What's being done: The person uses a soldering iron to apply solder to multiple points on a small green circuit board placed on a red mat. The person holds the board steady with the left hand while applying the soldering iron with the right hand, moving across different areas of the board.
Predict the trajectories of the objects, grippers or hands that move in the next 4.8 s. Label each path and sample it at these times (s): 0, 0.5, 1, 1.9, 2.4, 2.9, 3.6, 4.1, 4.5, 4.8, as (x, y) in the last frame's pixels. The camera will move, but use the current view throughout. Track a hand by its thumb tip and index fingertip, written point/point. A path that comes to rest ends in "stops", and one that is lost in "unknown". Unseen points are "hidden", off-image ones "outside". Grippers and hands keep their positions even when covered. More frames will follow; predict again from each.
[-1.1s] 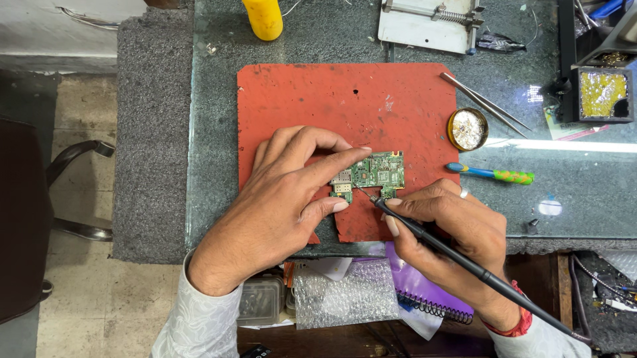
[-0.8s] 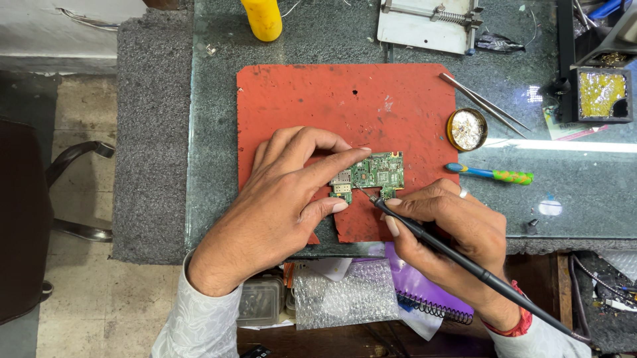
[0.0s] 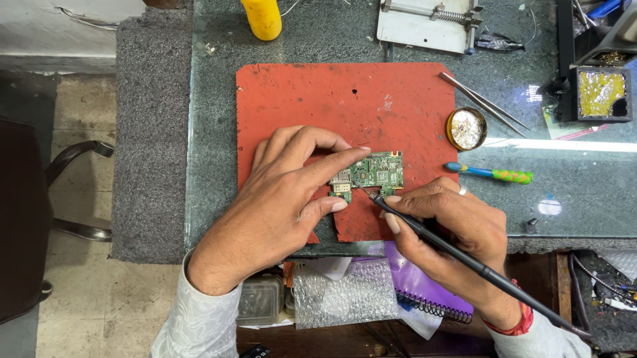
small green circuit board: (369, 172) (373, 183) (371, 180) (369, 174) (369, 175) (369, 175) hidden hidden (374, 177) (358, 159)
black soldering iron: (460, 257) (490, 209) (505, 176) (490, 189) (490, 190) (491, 189) (491, 191) (491, 191) (519, 177) (524, 177)
left hand: (345, 209)/(366, 153) (345, 207)/(366, 122) (354, 211)/(361, 151) stops
right hand: (390, 218)/(397, 204) (422, 201)/(422, 182) (417, 182)/(415, 174) (407, 191)/(405, 178) (406, 193)/(403, 177) (406, 191)/(404, 177) (405, 193)/(402, 179) (405, 191)/(404, 178) (455, 162)/(445, 161) (478, 157)/(449, 163)

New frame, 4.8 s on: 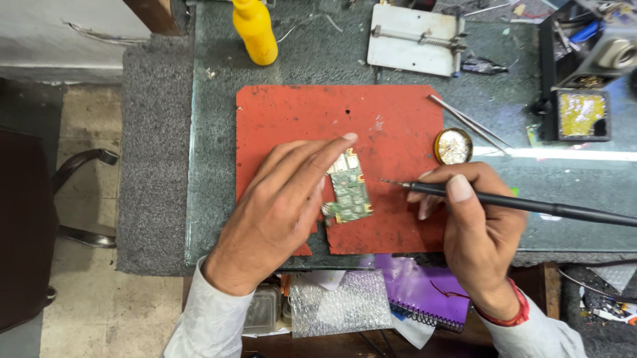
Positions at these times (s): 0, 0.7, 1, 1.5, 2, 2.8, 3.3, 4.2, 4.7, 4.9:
small green circuit board: (345, 183) (354, 185) (365, 176) (372, 172) (385, 176) (381, 174) (370, 160) (367, 157) stops
black soldering iron: (500, 201) (465, 258) (463, 257) (571, 254) (583, 219) (545, 217) (471, 254) (449, 242) (443, 242) (447, 246)
left hand: (322, 188)/(347, 135) (367, 226)/(329, 148) (365, 222)/(349, 131) (374, 222)/(365, 124) (382, 230)/(389, 128) (381, 229)/(385, 132) (349, 199)/(379, 124) (364, 187)/(351, 127) (362, 192)/(350, 151) (364, 193)/(354, 144)
right hand: (457, 181)/(432, 185) (428, 208)/(431, 189) (429, 214)/(439, 196) (487, 204)/(486, 189) (514, 164)/(517, 154) (497, 167)/(500, 150) (437, 207)/(437, 192) (412, 208)/(418, 194) (407, 208)/(418, 196) (412, 209)/(422, 200)

